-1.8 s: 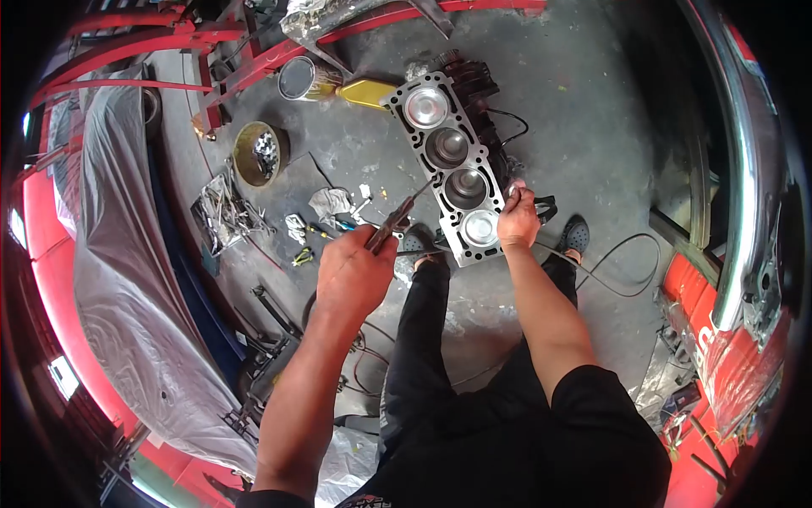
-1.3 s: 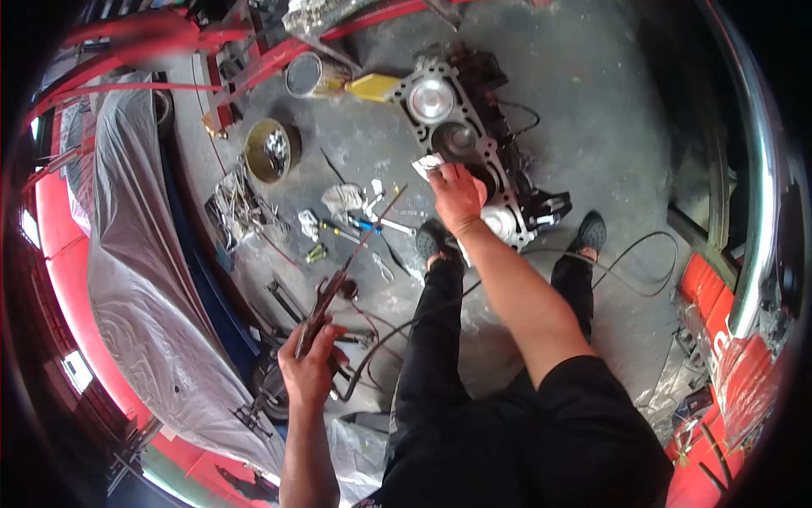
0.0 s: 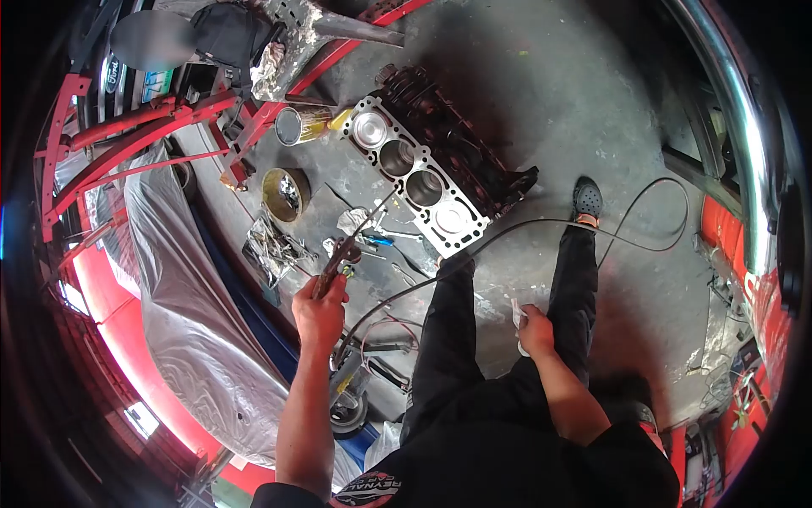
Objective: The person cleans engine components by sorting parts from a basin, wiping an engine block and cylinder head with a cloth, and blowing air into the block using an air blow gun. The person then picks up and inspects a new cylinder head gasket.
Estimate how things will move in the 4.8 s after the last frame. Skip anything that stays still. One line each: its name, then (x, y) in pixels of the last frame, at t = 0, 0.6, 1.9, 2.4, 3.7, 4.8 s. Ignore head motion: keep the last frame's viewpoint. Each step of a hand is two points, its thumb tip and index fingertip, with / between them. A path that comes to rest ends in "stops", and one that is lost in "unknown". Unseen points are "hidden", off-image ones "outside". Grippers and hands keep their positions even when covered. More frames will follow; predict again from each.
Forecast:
air blow gun with long nozzle: (343, 250) (340, 247) (365, 255) (360, 254) (349, 280) (411, 244)
white wiping cloth: (519, 320) (519, 317) (519, 307) (516, 309) (522, 306) (484, 250)
left hand: (340, 278)/(341, 283) (341, 272)/(343, 280) (364, 282)/(359, 286) (358, 282)/(354, 290) (351, 302)/(352, 301) (407, 272)/(396, 281)
right hand: (522, 317)/(523, 309) (523, 315)/(524, 307) (519, 308)/(522, 300) (520, 306)/(524, 299) (525, 297)/(528, 287) (471, 229)/(485, 220)

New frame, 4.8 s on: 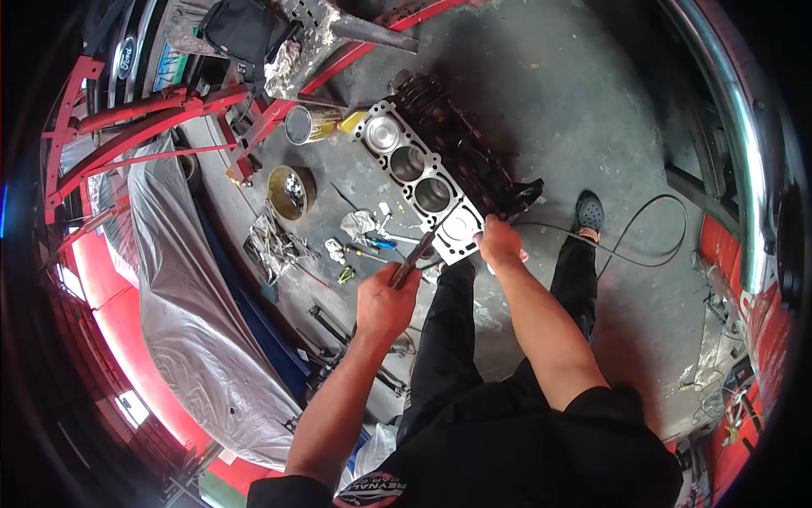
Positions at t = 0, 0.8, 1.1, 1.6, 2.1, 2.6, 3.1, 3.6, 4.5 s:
air blow gun with long nozzle: (420, 249) (380, 235) (379, 223) (378, 206) (327, 227) (340, 223) (343, 213) (319, 191) (325, 209)
white wiping cloth: (487, 258) (490, 265) (490, 266) (492, 265) (447, 158) stops
left hand: (415, 276)/(403, 284) (377, 265)/(375, 270) (374, 249)/(370, 260) (375, 226)/(366, 236) (328, 252)/(330, 258) (339, 250)/(332, 251) (338, 241)/(329, 243) (318, 211)/(321, 220) (316, 235)/(315, 243)
right hand: (476, 238)/(490, 229) (477, 237)/(489, 227) (477, 237)/(489, 228) (478, 236)/(490, 227) (434, 170)/(446, 155) (434, 172)/(447, 161) stops

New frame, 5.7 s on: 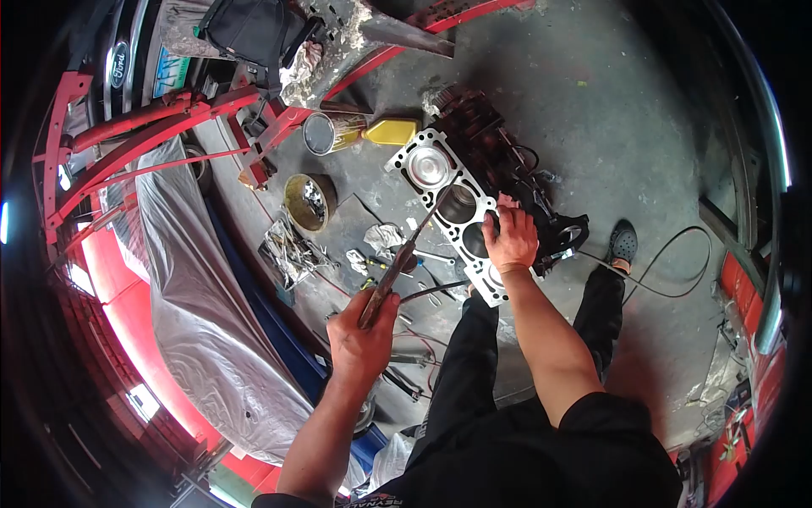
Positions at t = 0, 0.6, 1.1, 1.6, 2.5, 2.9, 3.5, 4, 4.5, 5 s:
air blow gun with long nozzle: (401, 259) (391, 216) (385, 238) (328, 243) (329, 208) (335, 214) (337, 240) (342, 232) (323, 238) (357, 208)
left hand: (394, 299)/(384, 296) (387, 246)/(373, 259) (373, 268)/(372, 271) (330, 271)/(334, 277) (323, 233)/(321, 242) (332, 234)/(324, 244) (334, 271)/(326, 274) (339, 261)/(333, 269) (321, 269)/(325, 273) (356, 241)/(354, 247)

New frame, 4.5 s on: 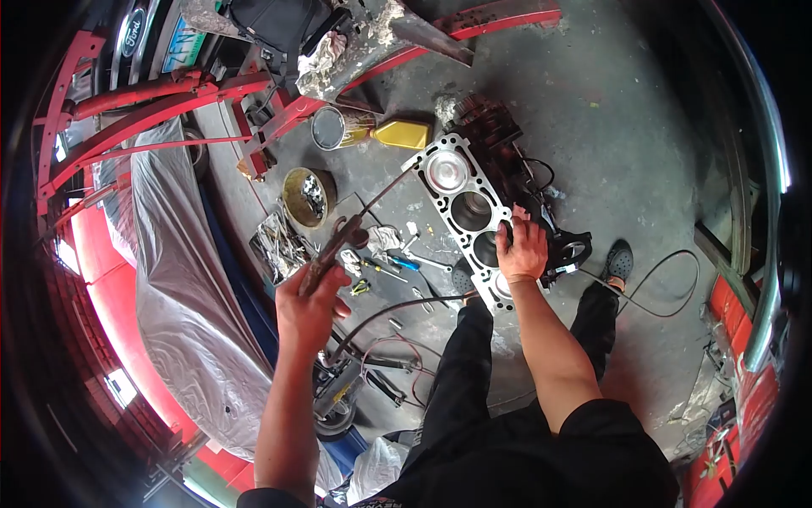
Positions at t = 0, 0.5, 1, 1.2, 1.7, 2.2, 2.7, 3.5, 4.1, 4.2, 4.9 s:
air blow gun with long nozzle: (345, 234) (384, 205) (395, 204) (370, 160) (375, 188) (420, 287) (417, 323) (402, 359) (361, 300) (367, 301) (365, 264)
white wiping cloth: (520, 213) (520, 213) (520, 214) (521, 213) (520, 213) (518, 218) (531, 242) (515, 264) (427, 147) (431, 158) (407, 283)
left hand: (341, 266)/(343, 270) (384, 239)/(379, 246) (389, 233)/(376, 238) (378, 188)/(373, 199) (375, 219)/(372, 225) (405, 318)/(395, 319) (400, 353)/(395, 346) (398, 382)/(391, 373) (355, 318)/(357, 319) (363, 315)/(366, 317) (417, 289)/(405, 273)
right hand: (501, 227)/(515, 217) (501, 227)/(515, 216) (501, 227)/(514, 217) (502, 226)/(515, 217) (505, 226)/(514, 217) (513, 232)/(517, 216) (525, 264)/(533, 241) (514, 294)/(501, 274) (446, 166)/(430, 150) (454, 186)/(435, 172) (426, 297)/(412, 270)

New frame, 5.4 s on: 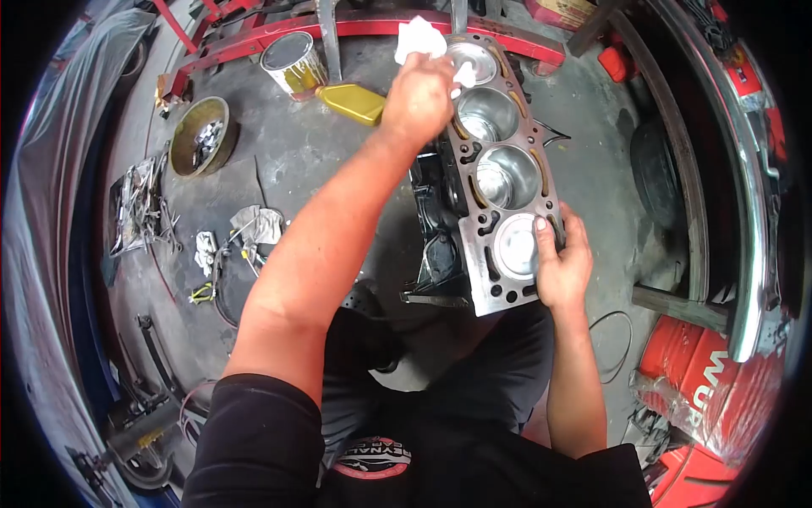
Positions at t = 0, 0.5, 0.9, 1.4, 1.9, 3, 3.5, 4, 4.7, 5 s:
white wiping cloth: (425, 46) (498, 371) (544, 207) (372, 67) (513, 118) (505, 183) (555, 228) (594, 268) (641, 246) (662, 234)
left hand: (450, 91)/(456, 77) (484, 373)/(501, 361) (417, 389)/(374, 326) (323, 320)/(277, 276) (325, 303)/(291, 264) (487, 224)/(486, 207) (499, 191)/(485, 189) (501, 364)/(512, 313) (432, 370)/(414, 328) (418, 345)/(404, 310)
right hand: (542, 222)/(562, 205) (558, 271)/(575, 243) (573, 191)/(549, 179) (394, 48)/(383, 43) (534, 146)/(528, 137) (534, 309)/(549, 289) (518, 264)/(526, 246) (580, 280)/(573, 251) (523, 190)/(521, 183) (704, 205)/(687, 193)

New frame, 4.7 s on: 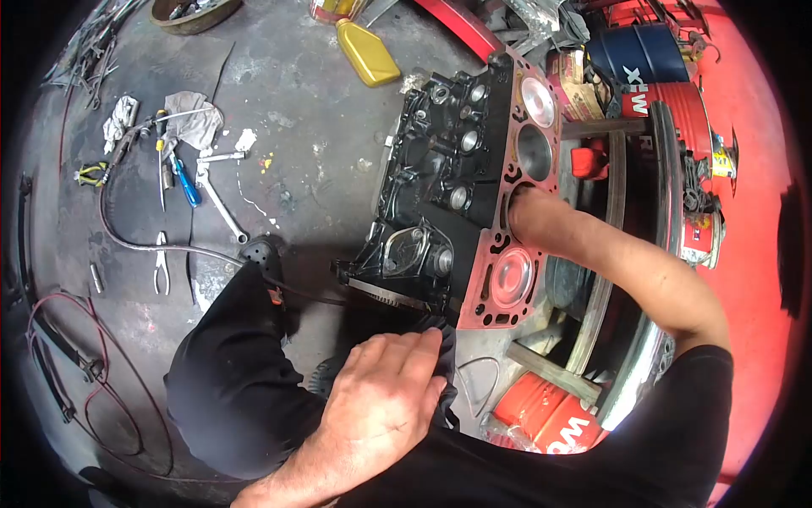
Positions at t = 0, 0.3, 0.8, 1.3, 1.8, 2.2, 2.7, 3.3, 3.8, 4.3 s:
white wiping cloth: (608, 316) (624, 314) (593, 374) (554, 369) (610, 373) (610, 398) (541, 378) (579, 360) (502, 166) (520, 221)
left hand: (433, 383)/(434, 332) (428, 353)/(428, 308) (410, 321)/(416, 283) (436, 302)/(438, 272) (599, 395)/(588, 385) (577, 384)/(567, 374) (519, 417)/(542, 384) (571, 361)/(589, 333) (450, 144)/(451, 89) (377, 124)/(372, 70)
right hand: (522, 230)/(520, 223) (663, 307)/(651, 295) (617, 372)/(618, 364) (568, 355)/(568, 352) (615, 393)/(619, 379) (622, 403)/(617, 396) (552, 383)/(549, 375) (591, 345)/(582, 329) (531, 135)/(527, 124) (517, 181)/(513, 181)

